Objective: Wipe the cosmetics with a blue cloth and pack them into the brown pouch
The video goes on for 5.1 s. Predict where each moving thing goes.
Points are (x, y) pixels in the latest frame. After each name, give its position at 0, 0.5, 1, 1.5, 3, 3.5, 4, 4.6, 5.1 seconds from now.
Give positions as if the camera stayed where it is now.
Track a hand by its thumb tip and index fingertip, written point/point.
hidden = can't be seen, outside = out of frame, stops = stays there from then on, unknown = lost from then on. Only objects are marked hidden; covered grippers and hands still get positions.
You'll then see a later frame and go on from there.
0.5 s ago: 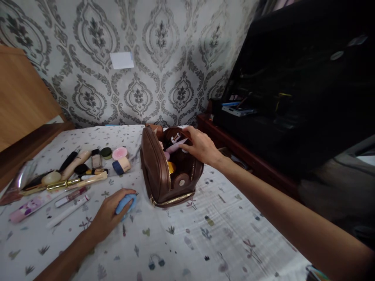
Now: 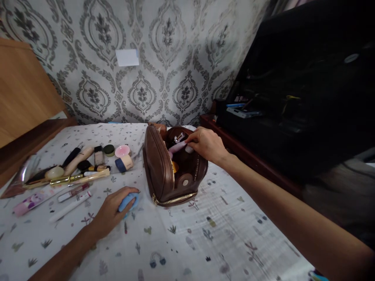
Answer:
blue cloth: (128, 201) (129, 201) (129, 202) (130, 202) (107, 180) (125, 167) (118, 167) (91, 147) (96, 157)
left hand: (134, 197)/(139, 194) (134, 198)/(138, 194) (133, 199)/(138, 195) (133, 199)/(138, 195) (108, 174)/(114, 166) (126, 167)/(127, 156) (121, 161)/(125, 155) (91, 142)/(96, 134) (108, 157)/(118, 147)
right hand: (190, 143)/(185, 143) (191, 143)/(184, 138) (194, 140)/(189, 129) (190, 138)/(191, 129) (127, 189)/(120, 179) (127, 189)/(120, 180) stops

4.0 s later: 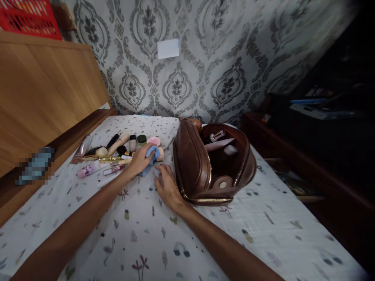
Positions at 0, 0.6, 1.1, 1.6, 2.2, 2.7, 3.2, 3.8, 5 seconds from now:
blue cloth: (151, 156) (129, 135) (133, 144) (138, 156) (136, 175) (139, 179) (150, 166) (159, 158) (155, 179)
beige jar with navy cap: (159, 154) (159, 154) (159, 154) (159, 154) (159, 154) (159, 154) (159, 154) (163, 155) (162, 186)
left hand: (154, 152)/(157, 147) (130, 131)/(134, 124) (141, 146)/(150, 138) (139, 155)/(146, 149) (137, 172)/(144, 168) (146, 192)/(157, 191) (149, 169)/(159, 156) (160, 162)/(163, 150) (160, 175)/(157, 174)
right hand: (157, 178)/(152, 168) (158, 178)/(153, 168) (157, 179)/(152, 171) (209, 191)/(198, 175) (233, 208)/(222, 199) (227, 205)/(218, 195) (224, 206)/(216, 194) (231, 211)/(219, 202) (160, 194)/(162, 172)

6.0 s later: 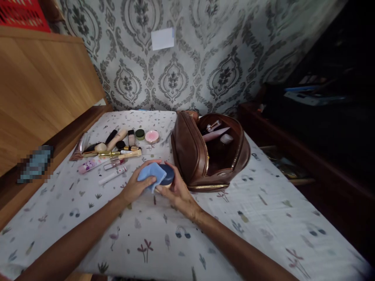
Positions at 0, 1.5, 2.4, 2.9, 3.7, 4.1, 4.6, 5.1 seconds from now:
blue cloth: (151, 175) (153, 174) (146, 163) (150, 169) (142, 177) (139, 186) stops
beige jar with navy cap: (165, 176) (161, 181) (152, 177) (158, 181) (155, 175) (152, 174) (154, 172) (153, 171)
left hand: (159, 177)/(160, 163) (166, 193)/(162, 163) (152, 185)/(158, 166) (162, 193)/(160, 168) (156, 183)/(155, 169) (148, 170)/(152, 169) stops
right hand: (156, 186)/(163, 162) (164, 173)/(160, 172) (157, 163)/(152, 175) (160, 168)/(157, 182) (158, 175)/(158, 169) (150, 186)/(160, 162) (153, 178)/(160, 163) (154, 179)/(160, 164)

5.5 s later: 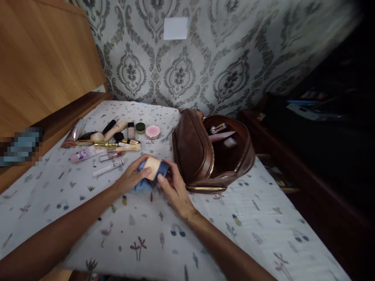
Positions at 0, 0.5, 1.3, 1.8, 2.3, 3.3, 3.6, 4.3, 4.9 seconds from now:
blue cloth: (142, 182) (146, 183) (144, 184) (144, 183) (161, 170) (152, 181) (189, 181) hidden hidden
beige jar with navy cap: (155, 169) (156, 172) (155, 169) (155, 173) (159, 185) (186, 168) (225, 159) (234, 156) hidden
left hand: (152, 168)/(155, 162) (155, 172)/(156, 162) (153, 168)/(156, 161) (153, 168)/(154, 161) (152, 181)/(162, 177) (161, 173)/(173, 177) (197, 179)/(204, 173) (202, 189)/(211, 183) (199, 191)/(211, 184)
right hand: (157, 175)/(161, 162) (162, 170)/(160, 167) (155, 178)/(161, 162) (156, 178)/(159, 170) (159, 169)/(158, 179) (186, 175)/(187, 156) (229, 168)/(231, 147) (225, 157)/(227, 145) (207, 170)/(208, 164)

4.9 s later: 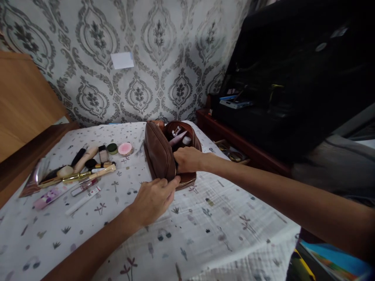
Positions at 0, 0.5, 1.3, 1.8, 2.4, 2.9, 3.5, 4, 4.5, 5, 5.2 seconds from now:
blue cloth: hidden hidden hidden hidden hidden hidden (149, 194) (110, 179) (102, 172) (98, 169) (97, 172)
left hand: (171, 189)/(178, 180) (171, 190)/(179, 179) (171, 190)/(179, 179) (170, 188)/(178, 175) (170, 188)/(178, 175) (170, 191)/(178, 176) (145, 196)/(151, 185) (106, 172)/(111, 168) (111, 155)/(102, 151) (108, 153)/(101, 152) (109, 152)/(102, 149)
right hand: (174, 169)/(175, 164) (176, 170)/(172, 165) (177, 172)/(172, 168) (196, 157)/(194, 162) (194, 157)/(193, 162) (200, 163)/(194, 175) (158, 197)/(156, 211) (144, 200)/(137, 209) stops

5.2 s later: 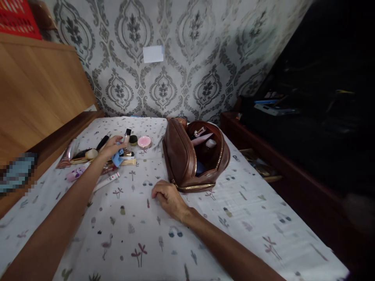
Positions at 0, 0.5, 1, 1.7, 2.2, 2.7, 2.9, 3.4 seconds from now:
blue cloth: (118, 158) (126, 164) (136, 164) (132, 181) (133, 177) (142, 179) (140, 180) (149, 179)
foundation bottle with black cap: (127, 137) (146, 157) (149, 163) (149, 180) (158, 187) (151, 186) (151, 189) (153, 193)
left hand: (130, 142)/(124, 138) (137, 152)/(139, 151) (143, 161)/(143, 159) (139, 173)/(140, 177) (158, 184)/(160, 179) (144, 174)/(141, 179) (144, 175)/(143, 181) (150, 180)/(150, 183)
right hand: (161, 195)/(154, 201) (161, 195)/(154, 201) (160, 190)/(149, 189) (156, 189)/(152, 175) (156, 191)/(152, 185) (155, 193)/(151, 182) (153, 196)/(151, 184) (151, 205)/(151, 190)

